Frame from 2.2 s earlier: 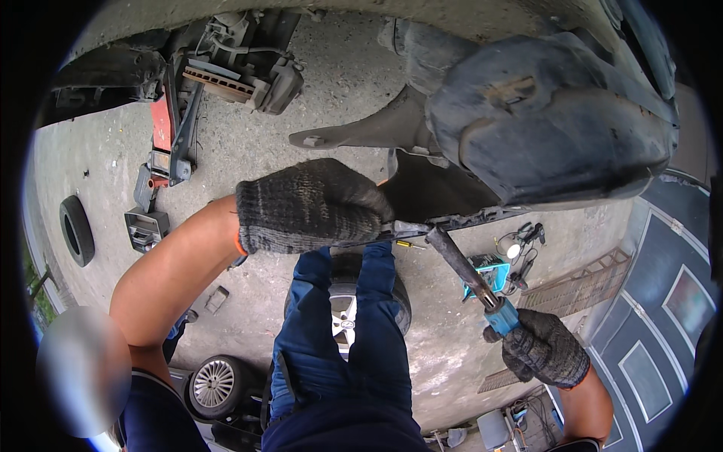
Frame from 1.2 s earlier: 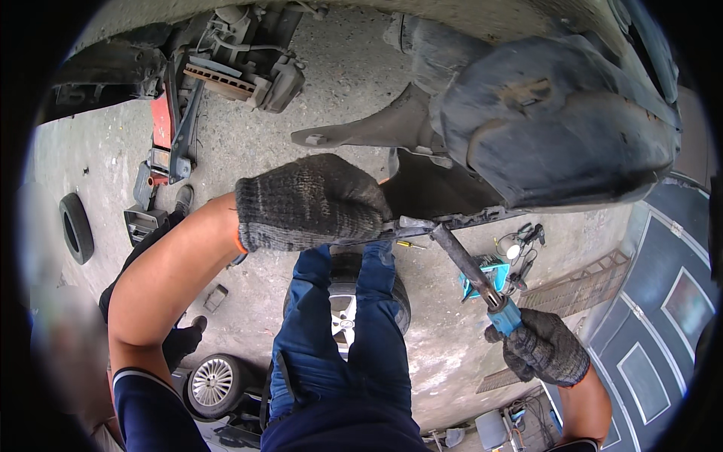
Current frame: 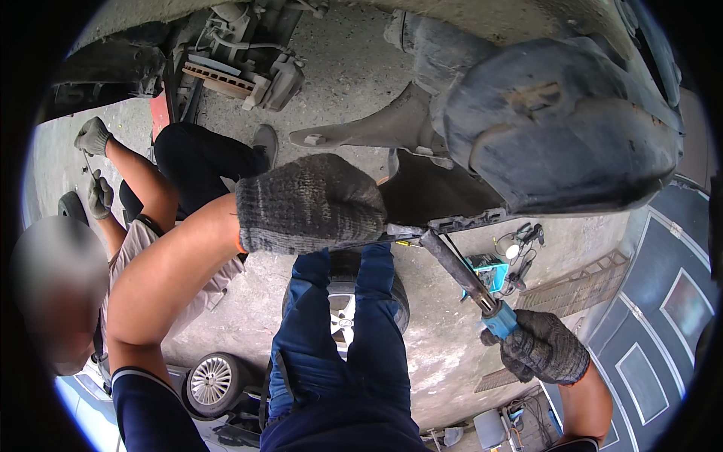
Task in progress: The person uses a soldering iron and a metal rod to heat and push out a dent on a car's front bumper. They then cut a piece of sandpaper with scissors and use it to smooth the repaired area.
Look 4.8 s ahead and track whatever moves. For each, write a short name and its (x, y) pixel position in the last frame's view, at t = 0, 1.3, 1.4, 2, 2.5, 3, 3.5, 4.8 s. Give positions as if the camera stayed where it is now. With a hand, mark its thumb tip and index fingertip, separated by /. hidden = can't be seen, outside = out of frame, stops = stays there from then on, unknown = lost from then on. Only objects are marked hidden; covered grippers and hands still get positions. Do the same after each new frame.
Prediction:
left hand: (372, 224)/(373, 223) (376, 234)/(378, 230) stops

